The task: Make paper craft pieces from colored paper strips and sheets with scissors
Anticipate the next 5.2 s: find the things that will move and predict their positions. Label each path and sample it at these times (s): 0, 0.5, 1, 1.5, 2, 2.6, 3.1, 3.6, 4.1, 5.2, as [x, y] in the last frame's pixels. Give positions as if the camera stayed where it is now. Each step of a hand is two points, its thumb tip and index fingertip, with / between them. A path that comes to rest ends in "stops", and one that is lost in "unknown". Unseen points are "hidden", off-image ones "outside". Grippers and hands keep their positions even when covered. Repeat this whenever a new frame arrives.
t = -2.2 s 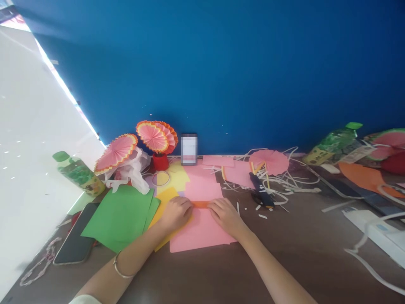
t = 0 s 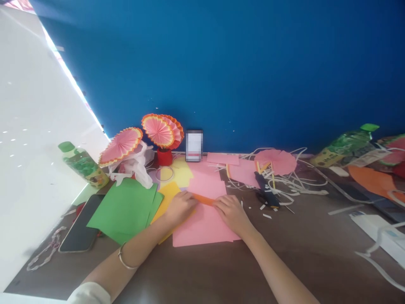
left hand: [195, 204]/[198, 204] [193, 204]/[194, 204] [192, 203]/[191, 204] [192, 201]/[189, 202] [191, 201]/[188, 203] [190, 198]/[190, 201] [189, 197]/[190, 200] [189, 198]/[191, 197] [194, 208]/[203, 204] [209, 222]/[207, 203]
right hand: [216, 204]/[213, 207] [214, 206]/[211, 207] [214, 205]/[213, 209] [216, 204]/[217, 208] [217, 201]/[219, 206] [216, 201]/[220, 206] [216, 200]/[220, 206] [215, 201]/[220, 206] [216, 201]/[220, 206] [219, 200]/[218, 197]

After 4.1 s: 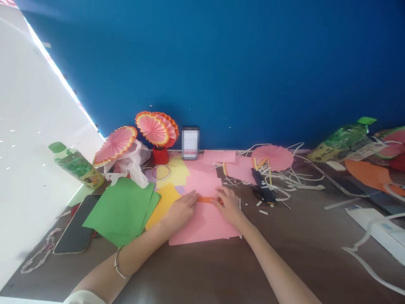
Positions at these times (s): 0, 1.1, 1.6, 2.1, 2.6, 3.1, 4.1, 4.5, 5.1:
left hand: [190, 206]/[200, 201] [205, 219]/[203, 200] [203, 218]/[202, 200] [204, 222]/[202, 200] [202, 221]/[196, 196] [198, 208]/[197, 194] [198, 203]/[201, 206] [197, 205]/[203, 203] [196, 206]/[201, 206]
right hand: [212, 198]/[216, 203] [215, 197]/[214, 194] [223, 198]/[218, 183] [219, 201]/[210, 196] [224, 207]/[217, 207] [217, 202]/[210, 205] [219, 196]/[217, 194] [210, 205]/[205, 207] [211, 209]/[210, 213]

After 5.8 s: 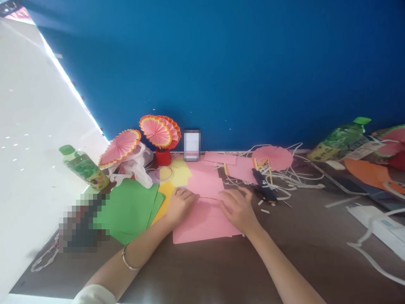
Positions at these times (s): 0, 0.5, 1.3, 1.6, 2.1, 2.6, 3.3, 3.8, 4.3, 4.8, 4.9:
orange paper strip: [207, 198] [207, 202] [208, 188] [208, 191] [211, 193] [204, 190] [205, 203] stops
left hand: [194, 200]/[199, 198] [197, 204]/[197, 206] [191, 192]/[194, 191] [192, 190]/[188, 184] [194, 192]/[191, 188] [191, 191]/[186, 185] [199, 205]/[201, 205] [196, 202]/[194, 202] [193, 198]/[188, 199] [192, 202]/[198, 197] [193, 204]/[202, 198]
right hand: [223, 198]/[220, 197] [220, 202]/[214, 205] [231, 196]/[224, 194] [228, 198]/[221, 195] [223, 194]/[223, 187] [230, 193]/[227, 188] [212, 204]/[210, 207] [213, 204]/[213, 207] [215, 200]/[216, 205] stops

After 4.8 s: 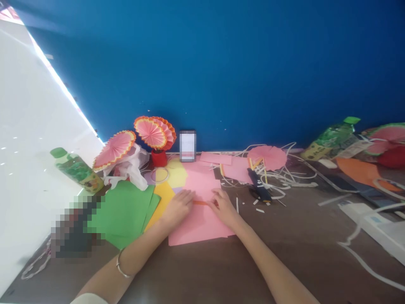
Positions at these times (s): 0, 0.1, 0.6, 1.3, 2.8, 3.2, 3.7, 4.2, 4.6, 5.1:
orange paper strip: [199, 203] [200, 203] [202, 203] [204, 204] [203, 206] [204, 205] [196, 193] [202, 205] [202, 207] [204, 203]
left hand: [188, 202]/[194, 198] [188, 204]/[198, 199] [204, 222]/[204, 202] [204, 225]/[202, 202] [197, 210]/[199, 210] [189, 203]/[194, 205] [180, 198]/[187, 198] [194, 207]/[200, 204] [196, 209]/[195, 213] [192, 209]/[191, 212]
right hand: [208, 200]/[212, 205] [208, 201]/[212, 205] [210, 201]/[213, 206] [215, 200]/[215, 194] [208, 209]/[206, 213] [217, 206]/[218, 212] [227, 198]/[228, 206] [209, 205]/[203, 207] [211, 205]/[204, 208] [219, 200]/[212, 201]

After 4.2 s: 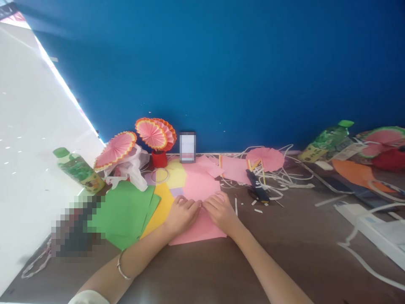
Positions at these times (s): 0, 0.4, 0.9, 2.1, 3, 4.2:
orange paper strip: [202, 205] [201, 207] [203, 203] [201, 196] [202, 199] [199, 199]
left hand: [194, 207]/[199, 204] [195, 209]/[194, 213] [191, 209]/[191, 212] [189, 196]/[186, 192] [190, 199]/[193, 198] [191, 201]/[188, 201]
right hand: [208, 204]/[203, 207] [210, 205]/[204, 208] [218, 199]/[212, 201] [219, 199]/[212, 200] [215, 201]/[210, 204] [207, 202]/[206, 203]

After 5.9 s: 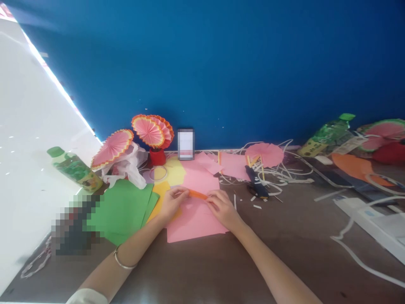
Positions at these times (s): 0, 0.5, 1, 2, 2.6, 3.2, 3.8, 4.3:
orange paper strip: [198, 195] [198, 195] [197, 195] [199, 193] [200, 192] [204, 191] [193, 181] [192, 180]
right hand: [209, 200]/[206, 202] [210, 200]/[206, 201] [210, 204]/[204, 204] [211, 194]/[213, 192] [212, 194]/[215, 191] [222, 186]/[225, 186] [240, 181]/[238, 182] [257, 180]/[255, 178]

